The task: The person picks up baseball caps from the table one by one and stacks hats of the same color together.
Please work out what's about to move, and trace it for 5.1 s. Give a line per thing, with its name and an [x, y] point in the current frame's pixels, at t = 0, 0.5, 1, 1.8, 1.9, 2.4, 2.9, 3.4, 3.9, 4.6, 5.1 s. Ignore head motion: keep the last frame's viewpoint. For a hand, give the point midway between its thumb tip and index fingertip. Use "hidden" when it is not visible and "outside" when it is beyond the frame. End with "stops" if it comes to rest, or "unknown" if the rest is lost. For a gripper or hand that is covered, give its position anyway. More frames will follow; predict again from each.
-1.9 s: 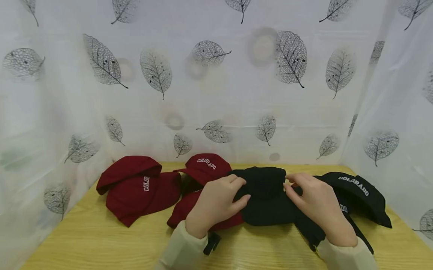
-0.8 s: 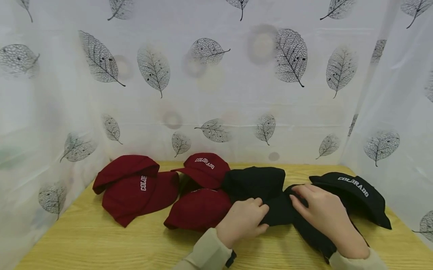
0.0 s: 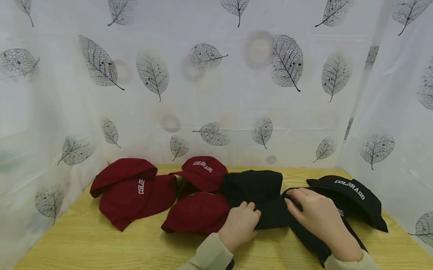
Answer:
plain black baseball cap: [256, 195] [256, 193] [255, 186] [278, 167] [285, 167] [302, 179] [307, 188] [313, 200] [297, 207] [275, 214] [262, 211]
left hand: [257, 226] [258, 214] [250, 198] [258, 190] [260, 191] [269, 200] [274, 207] [272, 220] [252, 176] [247, 173] [236, 170]
right hand: [287, 200] [287, 198] [286, 196] [324, 165] [332, 161] [357, 156] [353, 158] [358, 160] [338, 168] [311, 183] [301, 178]

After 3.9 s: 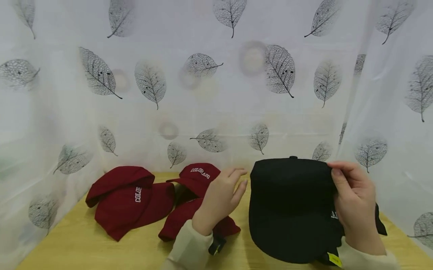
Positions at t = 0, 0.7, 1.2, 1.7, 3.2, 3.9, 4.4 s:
plain black baseball cap: [293, 206] [271, 215] [259, 212] [262, 219] [267, 227] [264, 230] [264, 230]
left hand: [248, 179] [243, 176] [233, 172] [245, 181] [245, 193] [242, 196] [242, 195]
right hand: [332, 168] [306, 183] [297, 179] [291, 189] [279, 191] [277, 193] [305, 188]

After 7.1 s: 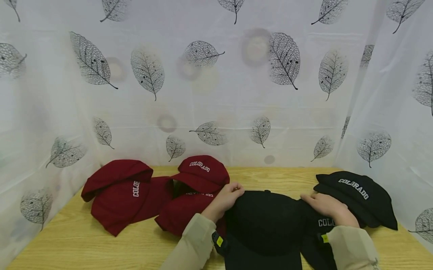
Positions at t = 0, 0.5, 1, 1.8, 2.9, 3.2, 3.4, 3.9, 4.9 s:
plain black baseball cap: [264, 229] [264, 229] [264, 229] [260, 226] [260, 222] [262, 227] [265, 229] [275, 230] [285, 262]
black COLORADO baseball cap: [323, 229] [323, 229] [323, 227] [318, 215] [331, 199] [345, 195] [342, 195] [333, 197] [288, 209]
left hand: [244, 193] [244, 193] [244, 192] [233, 189] [227, 186] [230, 188] [239, 190] [258, 193] [267, 185]
right hand: [306, 197] [309, 199] [311, 198] [321, 187] [369, 175] [391, 178] [387, 177] [375, 175] [316, 184]

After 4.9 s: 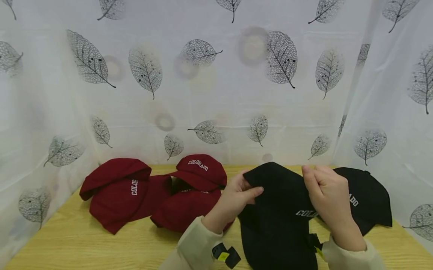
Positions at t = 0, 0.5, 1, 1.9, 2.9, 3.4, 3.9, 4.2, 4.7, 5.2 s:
black COLORADO baseball cap: [282, 204] [279, 199] [283, 201] [282, 216] [277, 226] [276, 225] [277, 226] stops
left hand: [264, 182] [253, 175] [247, 167] [244, 198] [238, 202] [237, 204] [238, 201] [243, 191] stops
right hand: [312, 181] [330, 160] [329, 173] [310, 180] [299, 193] [297, 191] [297, 192] [295, 190] [292, 191] [291, 191]

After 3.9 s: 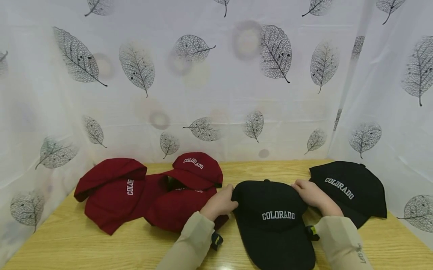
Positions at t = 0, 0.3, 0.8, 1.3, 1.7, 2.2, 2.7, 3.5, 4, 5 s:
black COLORADO baseball cap: [273, 222] [274, 223] [274, 226] [274, 225] [273, 221] [274, 221] [274, 221] [272, 211] stops
left hand: [235, 198] [240, 188] [241, 188] [240, 188] [245, 190] [246, 196] [246, 216] [245, 207] stops
right hand: [293, 188] [291, 186] [288, 187] [287, 187] [292, 186] [299, 187] [295, 198] [292, 189] [309, 191] [320, 203]

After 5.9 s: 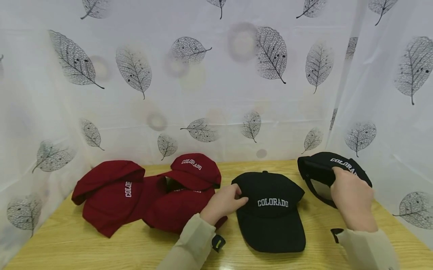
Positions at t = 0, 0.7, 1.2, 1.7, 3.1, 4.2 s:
black COLORADO baseball cap: [333, 176] [311, 151] [279, 146] [261, 157] [262, 163] [269, 182]
left hand: [244, 200] [241, 183] [227, 164] [223, 155] [234, 165] [235, 176]
right hand: [338, 176] [332, 164] [318, 172] [303, 181] [308, 167] [304, 172]

